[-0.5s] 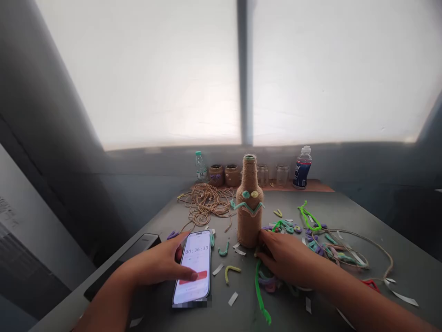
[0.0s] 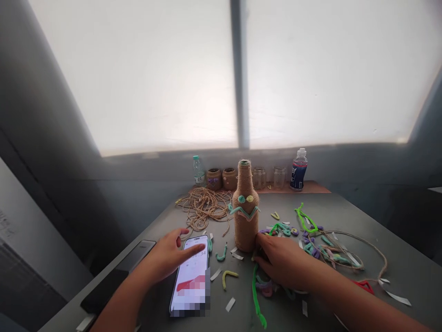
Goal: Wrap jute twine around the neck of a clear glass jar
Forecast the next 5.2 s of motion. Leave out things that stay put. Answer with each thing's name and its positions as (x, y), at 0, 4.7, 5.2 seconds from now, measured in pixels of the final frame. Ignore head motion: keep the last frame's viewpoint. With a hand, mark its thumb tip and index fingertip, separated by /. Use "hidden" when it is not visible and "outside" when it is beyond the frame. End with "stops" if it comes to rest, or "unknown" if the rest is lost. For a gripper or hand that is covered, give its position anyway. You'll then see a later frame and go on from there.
left hand: (205, 244)/(190, 234) (261, 168)/(258, 164) (249, 174)/(247, 170)

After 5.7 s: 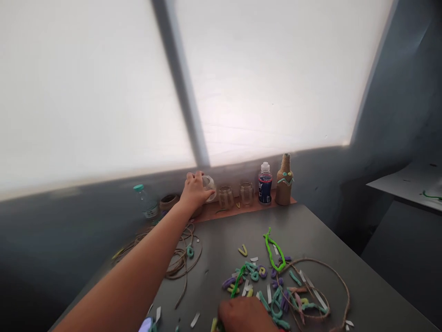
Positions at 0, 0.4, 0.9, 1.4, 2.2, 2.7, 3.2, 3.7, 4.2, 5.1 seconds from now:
clear glass jar: (206, 189) (217, 259) outside outside outside outside (191, 316) (179, 304) (169, 295) (176, 294)
left hand: (209, 182)/(205, 176) (221, 288)/(201, 233) outside/(188, 289) outside/(177, 326) (168, 326)/(176, 293) (177, 320)/(177, 288) outside/(182, 277) (188, 322)/(178, 273) (177, 306)/(164, 271) (182, 314)/(173, 278)
right hand: outside/(222, 329) (233, 264)/(227, 273) outside/(195, 310) outside/(189, 329) outside/(184, 313) outside/(189, 304) outside/(208, 287) outside/(199, 294) outside outside

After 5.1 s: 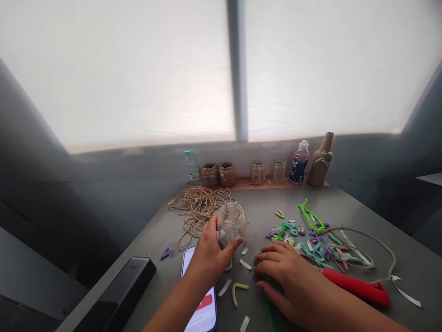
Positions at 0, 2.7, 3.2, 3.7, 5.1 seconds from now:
thin roll of white tape: hidden (313, 300) (313, 300) (313, 300) (276, 219)

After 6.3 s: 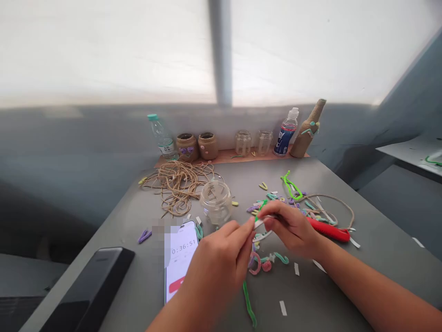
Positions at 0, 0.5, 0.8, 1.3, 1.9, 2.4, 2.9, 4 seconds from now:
thin roll of white tape: (258, 231) (260, 233) (250, 238) (234, 240) (217, 257) (208, 247) stops
left hand: (251, 236)/(257, 226) (241, 245)/(252, 233) (246, 251)/(250, 241) (243, 252)/(249, 244) (232, 233)/(222, 225) (214, 220)/(211, 221) (211, 217)/(211, 224) (215, 215)/(213, 224)
right hand: (266, 221)/(260, 219) (265, 218)/(254, 220) (258, 230)/(246, 222) (253, 249)/(246, 236) (222, 227)/(226, 226) (210, 201)/(210, 204) (211, 199)/(213, 202) (208, 210)/(216, 213)

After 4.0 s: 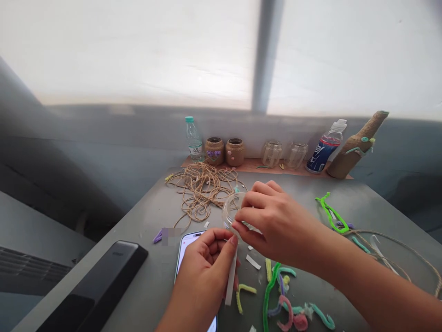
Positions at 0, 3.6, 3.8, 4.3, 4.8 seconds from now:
red utility knife: hidden (323, 265) (297, 245) (272, 235) (273, 238)
right hand: (236, 224)/(244, 229) (320, 266)/(362, 297) (296, 267)/(309, 284) (293, 251)/(287, 261) (297, 254)/(278, 249)

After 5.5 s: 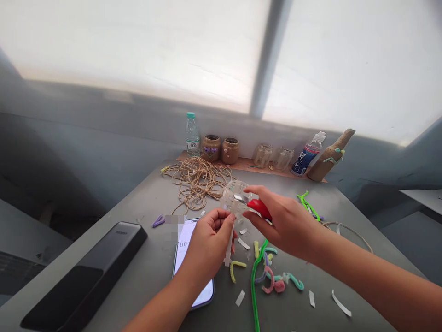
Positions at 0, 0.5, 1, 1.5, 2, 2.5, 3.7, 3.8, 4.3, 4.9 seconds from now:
thin roll of white tape: (229, 244) (227, 248) (227, 247) (228, 245) (228, 244) (228, 244) (230, 247) (234, 247) (236, 250) (238, 253)
red utility knife: (258, 207) (250, 204) (253, 206) (254, 222) (255, 224) (254, 223) (255, 191) (255, 195) (268, 187) (265, 220)
left hand: (238, 215)/(235, 223) (237, 217)/(233, 226) (237, 215)/(234, 224) (236, 215)/(235, 222) (236, 215)/(235, 222) (237, 215)/(235, 221) (238, 218)/(235, 227) (241, 219)/(239, 227) (250, 230)/(244, 238) (245, 232)/(239, 238)
right hand: (246, 214)/(245, 196) (238, 209)/(254, 214) (241, 212)/(238, 197) (255, 224)/(260, 229) (272, 228)/(258, 223) (282, 232)/(254, 216) (241, 195)/(252, 203) (239, 199)/(250, 204) (256, 190)/(253, 176) (256, 209)/(253, 197)

